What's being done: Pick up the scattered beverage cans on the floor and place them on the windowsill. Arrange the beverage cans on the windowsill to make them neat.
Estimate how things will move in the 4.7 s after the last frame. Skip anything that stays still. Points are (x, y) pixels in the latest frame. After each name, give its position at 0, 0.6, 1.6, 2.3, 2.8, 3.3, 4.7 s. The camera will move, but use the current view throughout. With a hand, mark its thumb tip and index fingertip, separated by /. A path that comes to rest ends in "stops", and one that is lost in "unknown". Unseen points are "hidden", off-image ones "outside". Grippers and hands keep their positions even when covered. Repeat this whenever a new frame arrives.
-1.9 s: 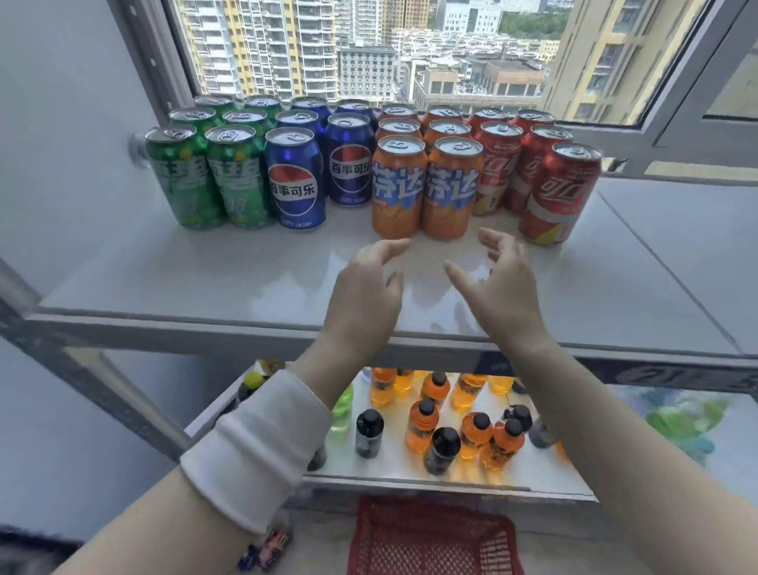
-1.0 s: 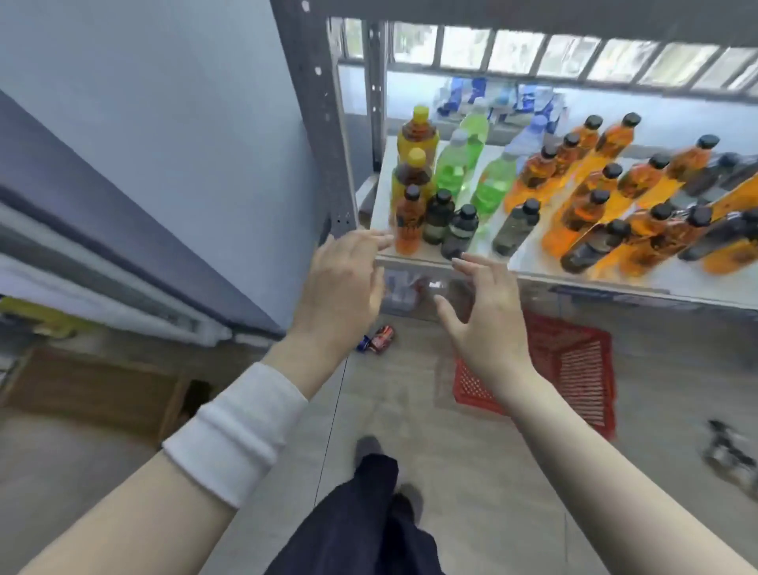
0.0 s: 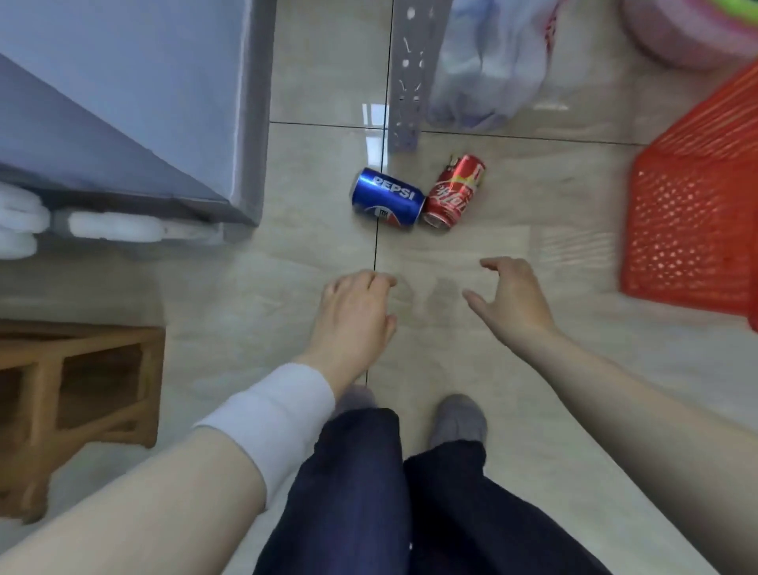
red Coca-Cola can: (454, 191) (446, 206) hidden hidden hidden hidden hidden
left hand: (394, 303)/(393, 262) (401, 216)/(415, 171) unknown
right hand: (465, 287)/(482, 257) (468, 203)/(441, 180) unknown

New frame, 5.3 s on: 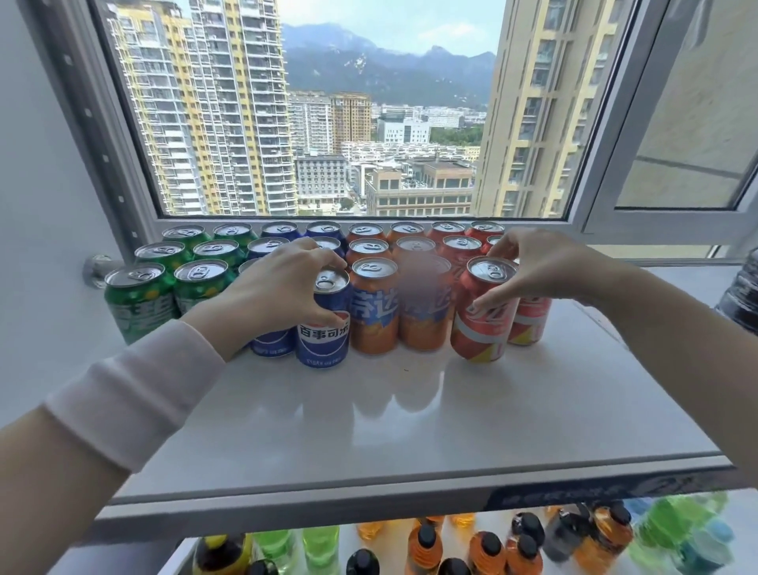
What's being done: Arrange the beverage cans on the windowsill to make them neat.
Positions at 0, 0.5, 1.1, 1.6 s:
left hand: (353, 320)/(352, 267) (346, 311)/(342, 259) (346, 311)/(340, 256) (416, 277)/(398, 223)
right hand: (467, 307)/(483, 258) (472, 287)/(478, 243) (463, 290)/(475, 254) (524, 255)/(534, 215)

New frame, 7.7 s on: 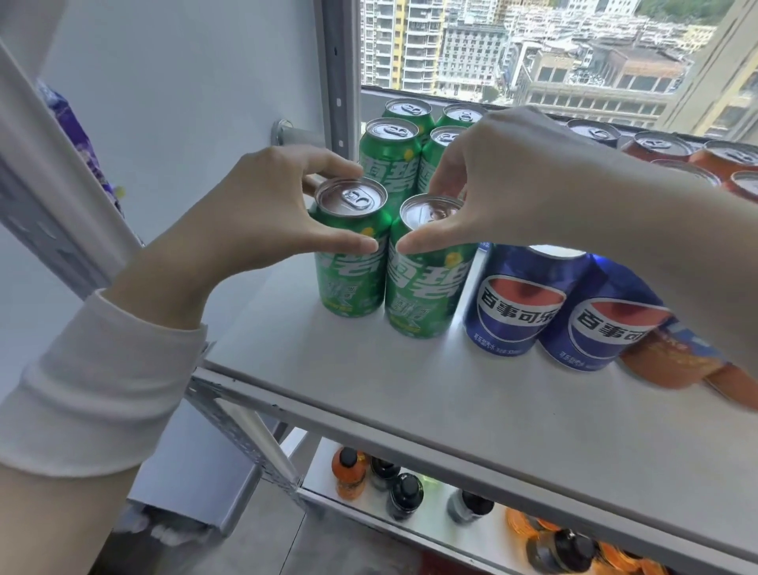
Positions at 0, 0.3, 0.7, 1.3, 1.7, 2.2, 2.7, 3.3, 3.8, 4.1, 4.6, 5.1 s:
green Sprite can: (390, 157) (390, 157) (391, 170) (383, 171) (375, 175) (374, 174) (374, 175) (375, 191) stops
green Sprite can: (442, 154) (442, 154) (449, 165) (445, 165) (440, 175) (442, 175) (445, 180) (444, 187) stops
green Sprite can: (407, 115) (407, 115) (407, 115) (407, 115) (407, 115) (407, 115) (407, 115) (407, 136) (389, 134) (386, 131) (392, 131) hidden
green Sprite can: (461, 116) (461, 116) (461, 116) (461, 116) (461, 116) (461, 116) (461, 116) (461, 146) (446, 149) (446, 149) (451, 158) (451, 158)
left hand: (384, 252)/(375, 173) (402, 115)/(384, 87) (407, 155)/(388, 118) (406, 165)/(384, 134) (395, 179)/(377, 145) (395, 169)/(387, 154) (400, 164)/(389, 156) (428, 127)/(424, 104) (411, 145)/(410, 123) (412, 147)/(409, 128) (523, 109)/(509, 86) (557, 179)/(535, 143)
right hand: (384, 266)/(455, 250) (423, 138)/(444, 114) (420, 164)/(438, 122) (424, 180)/(431, 135) (419, 196)/(418, 158) (419, 176)/(416, 155) (431, 163)/(422, 162) (438, 140)/(459, 119) (418, 154)/(435, 134) (418, 149)/(431, 135) (550, 135)/(558, 113) (576, 186)/(594, 167)

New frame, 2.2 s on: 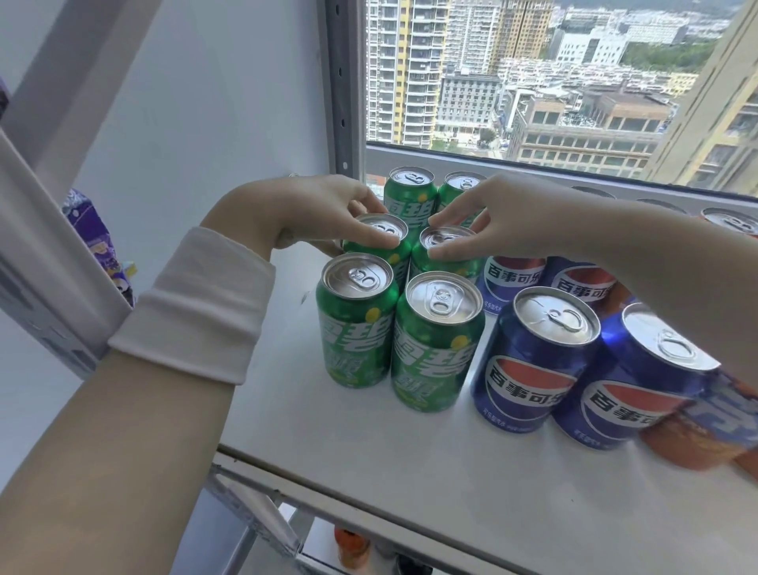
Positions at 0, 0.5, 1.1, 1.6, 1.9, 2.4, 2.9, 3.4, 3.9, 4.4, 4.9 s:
green Sprite can: (379, 241) (379, 242) (380, 256) stops
green Sprite can: (410, 196) (410, 196) (411, 201) (393, 205) (391, 203) (397, 204) hidden hidden hidden hidden hidden
green Sprite can: (459, 192) (459, 192) (463, 209) (449, 214) (449, 214) (454, 221) stops
blue Pepsi can: (512, 280) (512, 280) (512, 280) (512, 280) (512, 280) (512, 280) (518, 256) (534, 268) stops
blue Pepsi can: (580, 282) (580, 282) (580, 282) (580, 282) (580, 282) (580, 282) (588, 270) (612, 277) (621, 279) stops
blue Pepsi can: hidden hidden (528, 200) (528, 200) (528, 200) (528, 200) (528, 200) (528, 200) (528, 200) (514, 217) (519, 222)
blue Pepsi can: hidden hidden hidden hidden hidden (591, 211) (591, 211) (591, 211) (591, 211) (577, 226) (586, 233)
left hand: (400, 240)/(391, 221) (405, 238)/(393, 224) (430, 192)/(426, 169) (414, 213)/(414, 189) (416, 214)/(413, 194) (523, 188)/(508, 161) (559, 248)/(536, 210) (582, 284)/(560, 248) (599, 261)/(564, 233) (544, 223)/(545, 188) (549, 241)/(550, 206)
right hand: (423, 251)/(420, 226) (435, 235)/(426, 231) (441, 205)/(460, 184) (422, 223)/(438, 201) (422, 218)/(434, 201) (550, 208)/(556, 184) (578, 256)/(594, 234) (600, 286)/(601, 251) (619, 269)/(600, 244) (567, 223)/(578, 190) (578, 245)/(576, 213)

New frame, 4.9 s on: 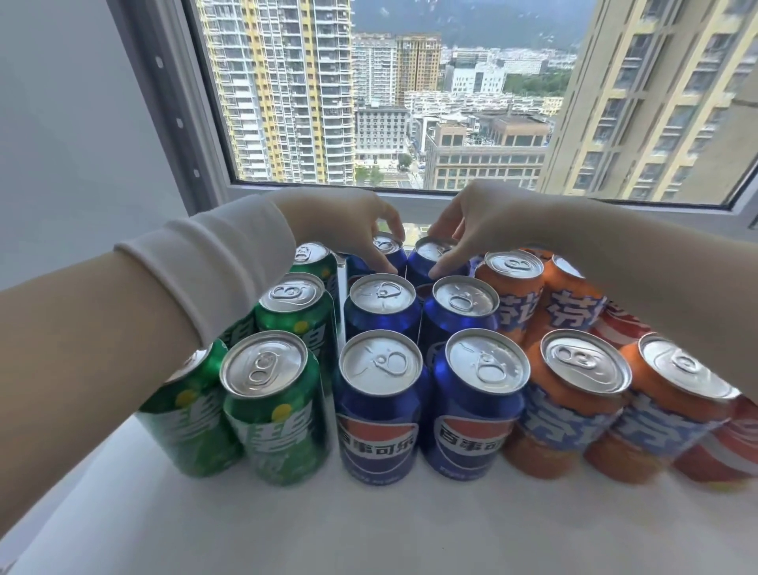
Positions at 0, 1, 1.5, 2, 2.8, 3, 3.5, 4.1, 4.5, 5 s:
blue Pepsi can: (378, 256) hidden hidden hidden (410, 276) (410, 276) (410, 276) hidden hidden hidden
orange Fanta can: (510, 288) (510, 288) (508, 296) (528, 305) (534, 307) stops
orange Fanta can: (571, 296) (571, 296) (583, 297) (613, 308) stops
orange Fanta can: (499, 242) (499, 242) (499, 242) (497, 245) (493, 250) (501, 257) (499, 264) hidden hidden hidden
orange Fanta can: (553, 243) (553, 243) (553, 243) (553, 243) (554, 255) (566, 260) (577, 264) hidden hidden hidden
red Coca-Cola can: (625, 322) (625, 322) (625, 322) (625, 322) (625, 322) (625, 322) (625, 322) (637, 302) (666, 309) (698, 315)
red Coca-Cola can: hidden (717, 310) (717, 310) (717, 310) (717, 310) (717, 310) (717, 310) (722, 300) outside outside
left hand: (400, 273)/(403, 237) (543, 259)/(524, 224) (557, 294)/(535, 261) (588, 316)/(558, 283) (521, 260)/(517, 226) (535, 270)/(526, 236) (550, 259)/(529, 238) (701, 303)/(662, 247) (738, 320)/(699, 271) outside/(724, 288)
right hand: (423, 275)/(425, 241) (570, 278)/(567, 240) (578, 303)/(585, 276) (613, 328)/(590, 282) (542, 259)/(541, 224) (554, 269)/(546, 236) (576, 261)/(565, 230) (711, 292)/(698, 257) (754, 313)/(738, 278) outside/(746, 286)

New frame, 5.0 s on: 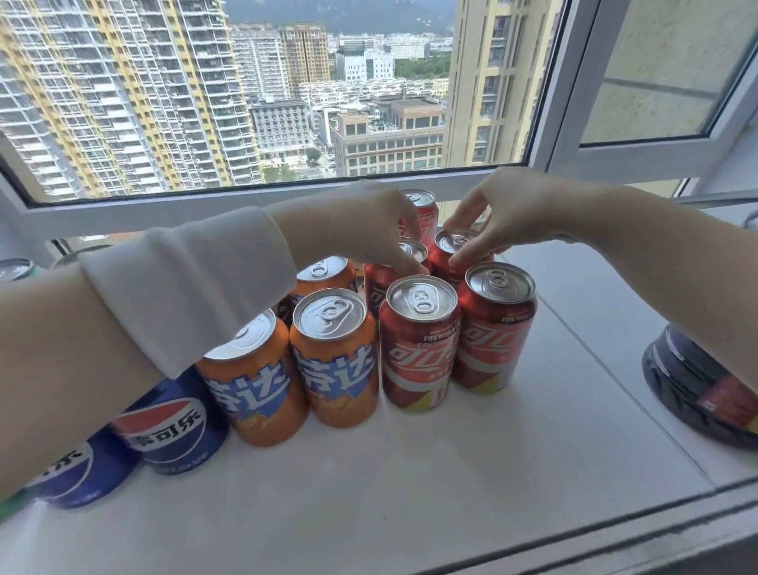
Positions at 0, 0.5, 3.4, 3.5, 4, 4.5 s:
red Coca-Cola can: hidden (359, 228) (379, 230) (379, 230) (373, 233) (368, 233)
red Coca-Cola can: (419, 213) (411, 222) (429, 227) stops
left hand: (432, 268)/(422, 238) (378, 223)/(368, 187) (334, 234)/(318, 212) (309, 231)/(300, 209) (333, 243)/(332, 220) (350, 239)/(343, 214)
right hand: (443, 264)/(438, 233) (394, 211)/(410, 184) (487, 192)/(424, 228) (493, 158)/(458, 189) (353, 238)/(364, 209) (346, 239)/(360, 211)

